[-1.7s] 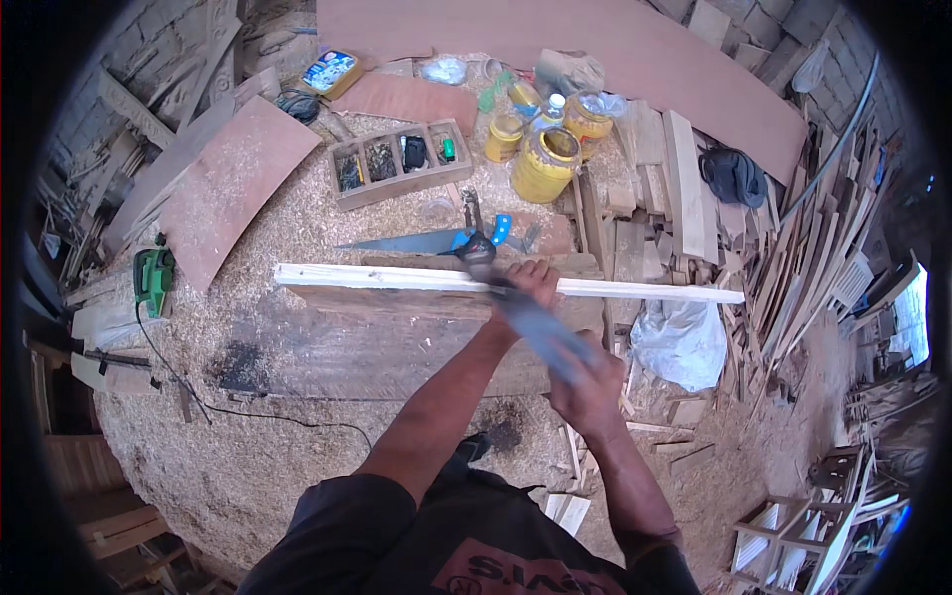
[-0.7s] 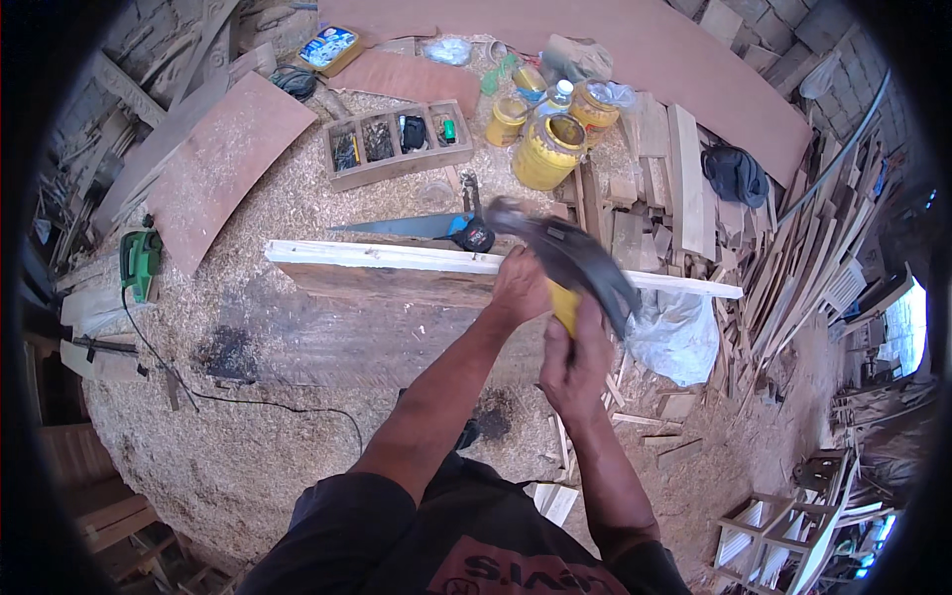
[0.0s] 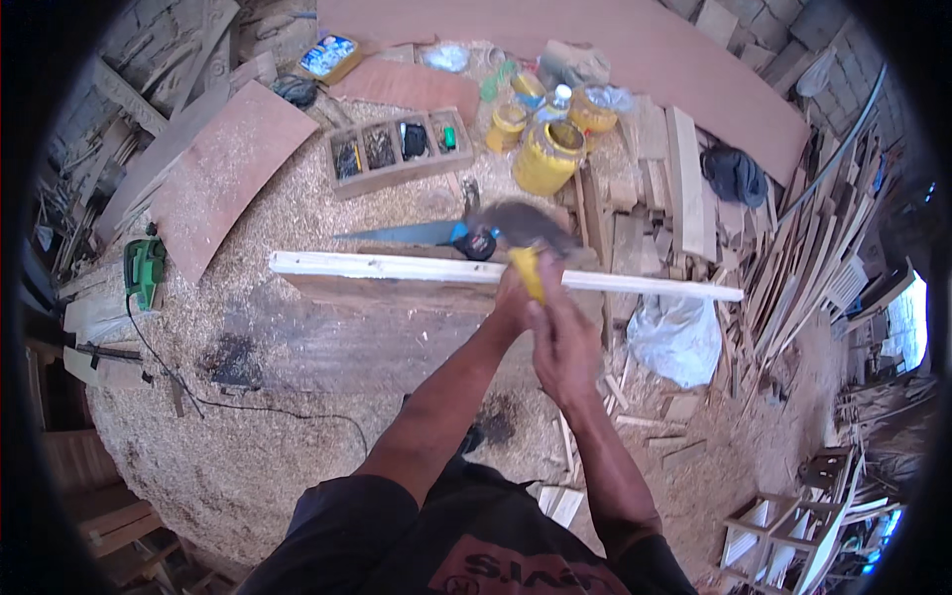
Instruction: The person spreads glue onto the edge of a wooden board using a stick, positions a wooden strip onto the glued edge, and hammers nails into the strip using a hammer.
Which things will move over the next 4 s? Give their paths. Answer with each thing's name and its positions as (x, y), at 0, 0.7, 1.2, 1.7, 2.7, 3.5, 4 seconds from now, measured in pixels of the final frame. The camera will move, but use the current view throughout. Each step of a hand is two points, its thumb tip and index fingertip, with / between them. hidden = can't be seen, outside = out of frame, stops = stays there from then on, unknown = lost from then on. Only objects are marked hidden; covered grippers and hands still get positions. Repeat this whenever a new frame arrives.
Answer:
yellow-handled claw hammer: (528, 271) (525, 283) (519, 287) (618, 296) (625, 322) (610, 305) (604, 289)
long pale wooden strip: (494, 274) (502, 274) (497, 278) (508, 289) (539, 291) stops
brown wooden board: (427, 295) (433, 292) (426, 297) (435, 295) (448, 286) stops
left hand: (559, 296)/(552, 274) (565, 297)/(561, 271) (556, 302)/(552, 283) (560, 309)/(563, 290) (384, 167)/(382, 164) (418, 147)/(421, 149) (528, 266)/(530, 261)
right hand: (532, 317)/(533, 273) (538, 322)/(543, 284) (522, 324)/(530, 280) (596, 296)/(609, 292) (614, 315)/(613, 323) (599, 298)/(619, 295) (595, 288)/(618, 275)

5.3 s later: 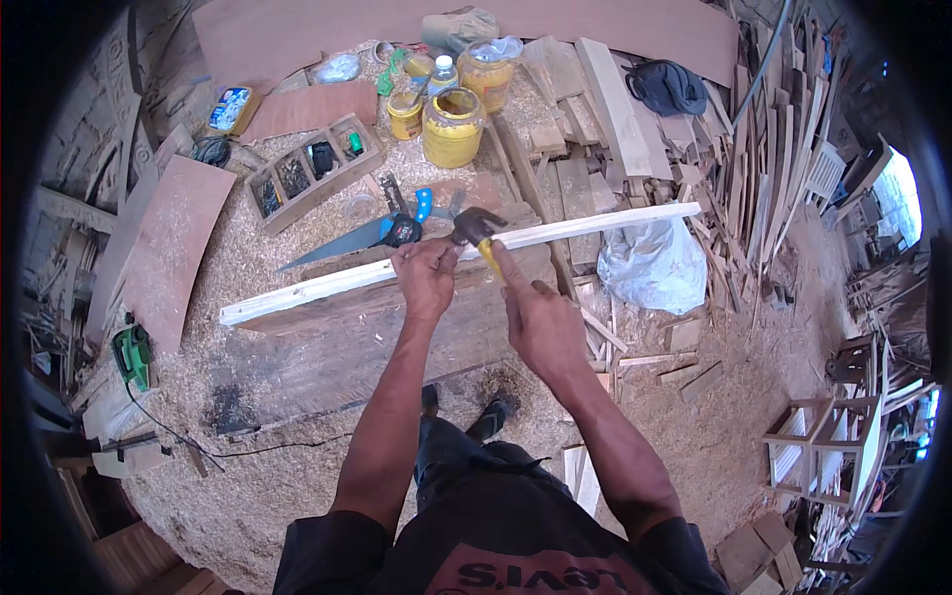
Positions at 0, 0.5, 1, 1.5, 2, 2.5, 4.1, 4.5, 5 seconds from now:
yellow-handled claw hammer: (489, 254) (526, 254) (594, 216) (520, 259) (593, 239) (600, 253) (510, 203) (369, 304) (376, 302)
long pale wooden strip: (464, 251) (463, 248) (448, 254) (466, 253) (456, 258) (457, 260) (433, 289) (445, 324) (446, 346)
brown wooden board: (384, 292) (379, 290) (374, 297) (383, 294) (381, 303) (378, 306) (378, 311) (377, 325) (378, 334)
left hand: (459, 249)/(458, 242) (453, 258)/(440, 238) (451, 264)/(434, 249) (466, 263)/(443, 250) (467, 268)/(443, 256) (472, 268)/(447, 259) (503, 273)/(482, 258) (509, 293)/(498, 259) (500, 320)/(494, 293)
right hand: (514, 295)/(509, 239) (534, 294)/(543, 235) (560, 264)/(601, 204) (532, 295)/(536, 249) (562, 277)/(614, 220) (566, 282)/(598, 230) (521, 230)/(506, 192) (372, 291)/(355, 287) (440, 234)/(436, 231)

